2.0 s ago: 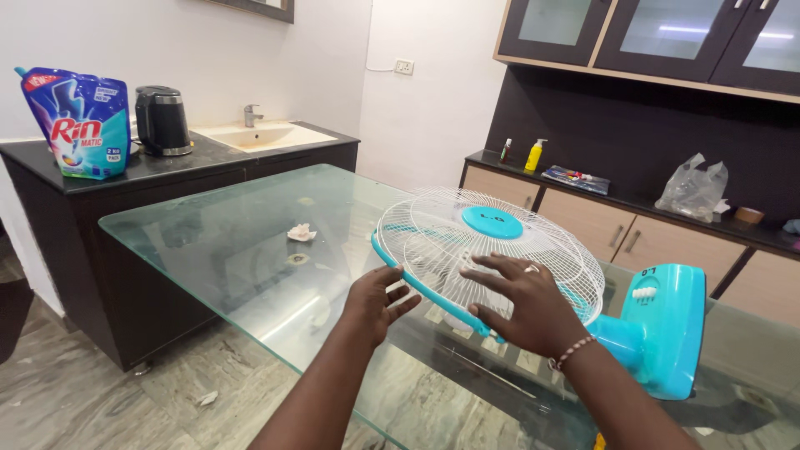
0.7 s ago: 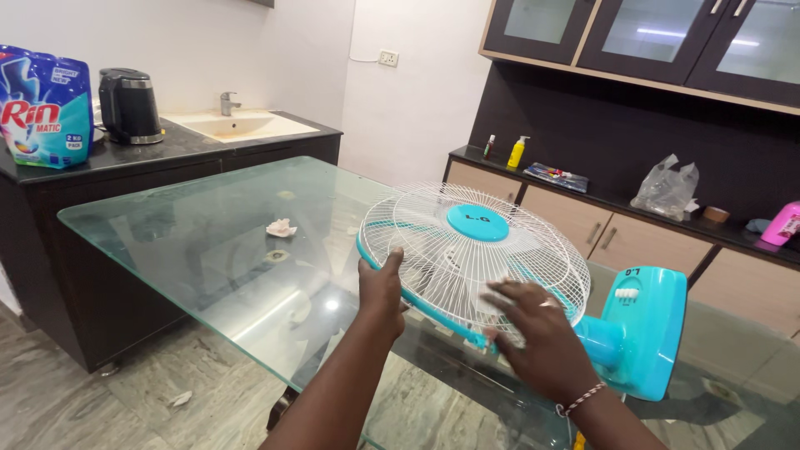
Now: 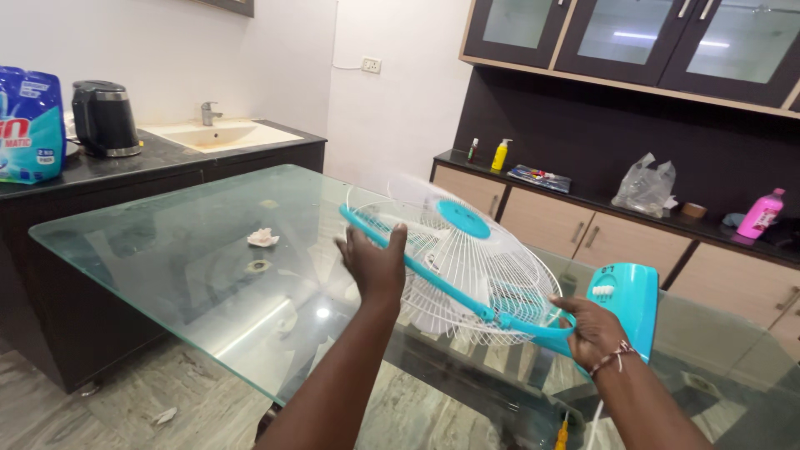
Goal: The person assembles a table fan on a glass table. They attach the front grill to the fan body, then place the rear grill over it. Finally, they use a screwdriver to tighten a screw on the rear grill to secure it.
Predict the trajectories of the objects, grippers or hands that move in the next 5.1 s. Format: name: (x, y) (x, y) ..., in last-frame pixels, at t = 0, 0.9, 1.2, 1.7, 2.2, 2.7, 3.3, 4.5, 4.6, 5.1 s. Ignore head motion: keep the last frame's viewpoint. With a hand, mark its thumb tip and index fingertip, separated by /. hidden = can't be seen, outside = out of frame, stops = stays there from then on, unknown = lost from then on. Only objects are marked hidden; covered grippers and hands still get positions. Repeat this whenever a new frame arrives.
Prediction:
white wire fan grill with turquoise cap and rim ring: (456, 259) (500, 202) (486, 199) (487, 208) (733, 218) (689, 173) outside outside outside outside
left hand: (404, 227)/(365, 221) (468, 151)/(452, 138) (426, 192)/(405, 157) (428, 188)/(415, 150) (727, 239)/(799, 129) (661, 130)/(642, 53) outside outside outside outside
right hand: (553, 296)/(557, 297) (575, 284)/(555, 289) (559, 301)/(563, 285) (572, 282)/(557, 287) (762, 244)/(671, 231) (799, 169)/(743, 169) outside outside outside outside

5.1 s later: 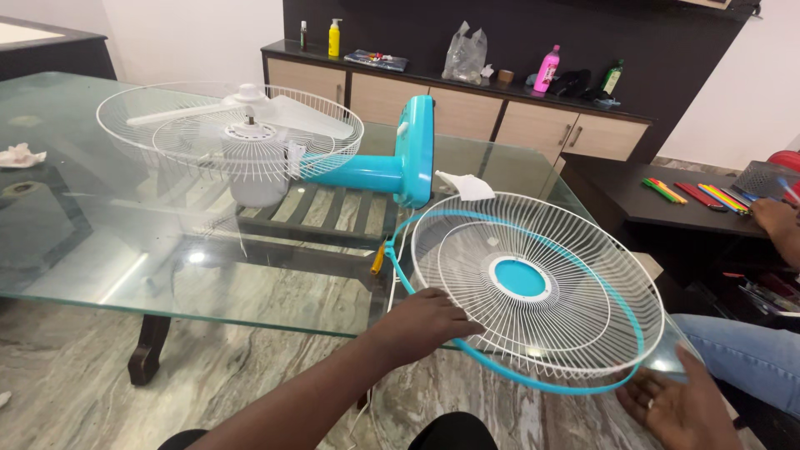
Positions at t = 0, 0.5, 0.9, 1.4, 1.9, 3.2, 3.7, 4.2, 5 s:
white wire fan grill with turquoise cap and rim ring: (528, 285) (515, 290) (513, 288) (517, 290) (514, 291) (493, 300) (484, 295) (487, 294) (475, 289)
left hand: (454, 335)/(482, 329) (417, 339)/(432, 315) (395, 249)/(380, 248) (406, 234)/(406, 249) (400, 244)/(391, 236) (390, 227)/(391, 228) (394, 222)/(392, 225) (400, 221)/(396, 223) (389, 207)/(371, 216)
right hand: (664, 356)/(636, 368) (638, 299)/(628, 310) (635, 296)/(632, 298) (634, 305)/(636, 304) (628, 302)/(638, 297) (592, 249)/(599, 269) (577, 252)/(578, 251) (576, 253)/(571, 242) (569, 255)/(572, 258)

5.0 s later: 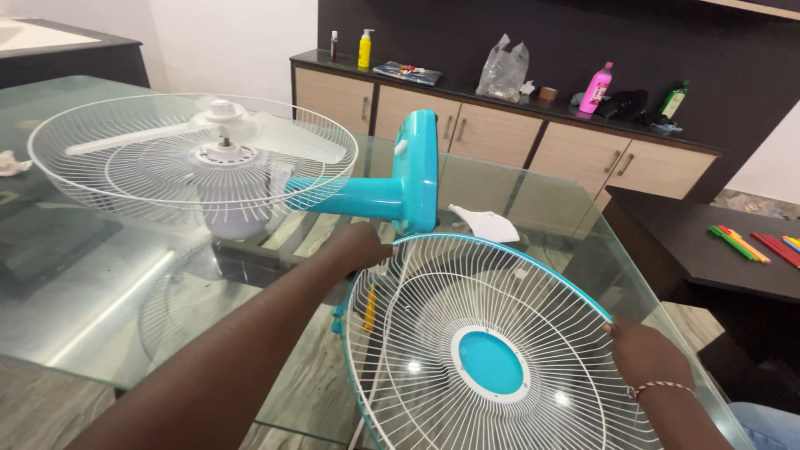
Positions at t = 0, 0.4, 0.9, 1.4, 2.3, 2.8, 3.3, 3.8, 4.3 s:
white wire fan grill with turquoise cap and rim ring: (492, 360) (492, 361) (488, 363) (489, 363) (489, 365) (496, 365) (497, 357) (501, 348) (488, 342)
left hand: (397, 253)/(376, 259) (379, 263)/(354, 274) (359, 269)/(359, 269) (358, 268)/(359, 268) (360, 259)/(363, 259) (362, 259)/(364, 262) (366, 257)/(368, 259) (364, 264)/(364, 267) (356, 263)/(357, 267)
right hand: (614, 329)/(618, 332) (622, 334)/(630, 339) (624, 330)/(629, 335) (577, 353)/(602, 320) outside/(363, 430) outside/(379, 436) outside/(437, 435) outside/(670, 425) (641, 384)/(635, 393)

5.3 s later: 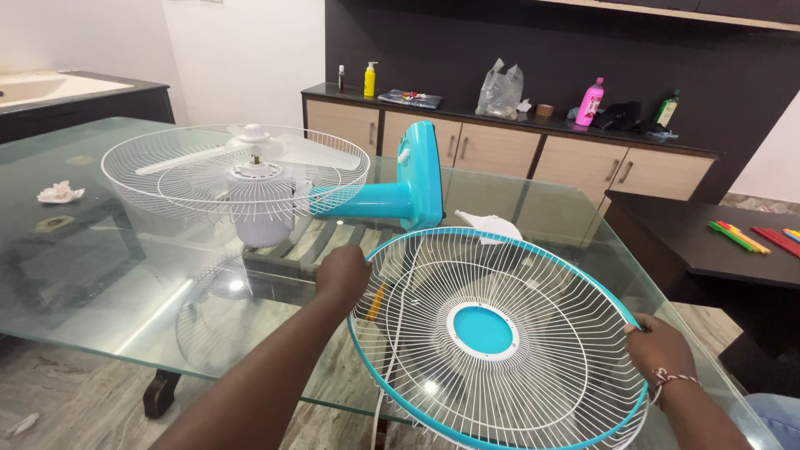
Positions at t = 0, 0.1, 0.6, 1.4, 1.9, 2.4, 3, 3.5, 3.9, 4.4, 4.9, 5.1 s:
white wire fan grill with turquoise cap and rim ring: (488, 333) (488, 334) (487, 338) (484, 336) (481, 340) (447, 339) (402, 331) (405, 336) (404, 336) (402, 336) (410, 325) (402, 333)
left hand: (368, 266)/(358, 269) (369, 265)/(359, 267) (366, 267)/(358, 268) (366, 266)/(352, 272) (359, 275)/(348, 280) (314, 282)/(306, 289) (268, 274)/(257, 284) (267, 276)/(260, 284) (271, 275)/(265, 286) (275, 269)/(267, 279) (364, 427)/(363, 391) outside/(346, 448)
right hand: (627, 329)/(628, 322) (626, 331)/(626, 323) (635, 340)/(625, 322) (625, 336)/(621, 323) (621, 333)/(621, 320) (571, 313)/(575, 311) (526, 306)/(533, 305) (527, 307)/(540, 305) (528, 303)/(534, 309) (530, 309)/(534, 319) (533, 307)/(536, 316) (533, 308)/(537, 313)

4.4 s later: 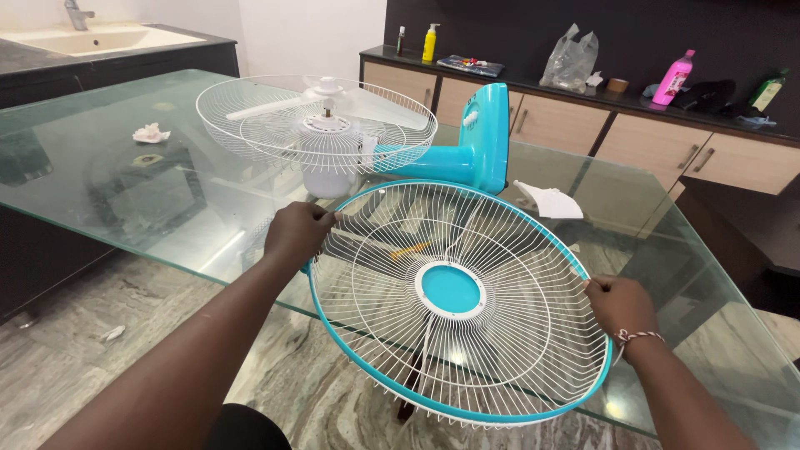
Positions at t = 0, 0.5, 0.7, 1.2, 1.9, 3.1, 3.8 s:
white wire fan grill with turquoise cap and rim ring: (454, 294) (458, 287) (457, 289) (452, 279) (450, 282) (450, 274) (449, 272)
left hand: (340, 217)/(332, 226) (427, 362)/(426, 331) (404, 400)/(408, 379) (383, 370)/(387, 352) (379, 369)/(378, 350) (329, 245)/(320, 246) (312, 234)/(312, 237)
right hand: (587, 284)/(589, 295) (590, 282)/(592, 292) (590, 284)/(592, 289) (587, 285)/(587, 291) (582, 285)/(588, 279) (577, 281)/(582, 271) (579, 283)/(583, 274)

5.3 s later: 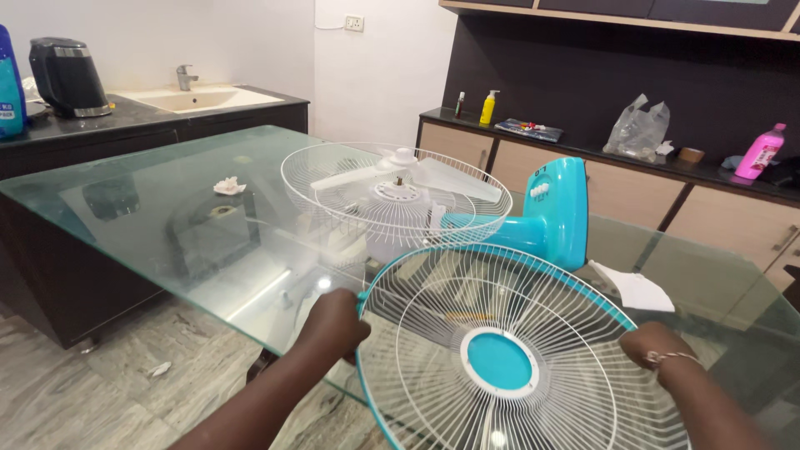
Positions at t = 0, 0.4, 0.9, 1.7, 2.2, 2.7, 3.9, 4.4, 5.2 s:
left hand: (364, 328)/(358, 324) (359, 328)/(353, 329) (363, 299)/(360, 288) (409, 281)/(382, 280) (392, 269)/(394, 268) (387, 274)/(388, 273) (390, 275)/(388, 272) (392, 277)/(389, 276) (389, 280)/(386, 284)
right hand: (631, 342)/(637, 349) (585, 297)/(591, 300) (595, 325)/(609, 330) (606, 340)/(629, 342) (620, 320)/(623, 325) (616, 318)/(624, 323) (616, 322)/(622, 328) (615, 321)/(619, 324) (644, 344)/(650, 364)

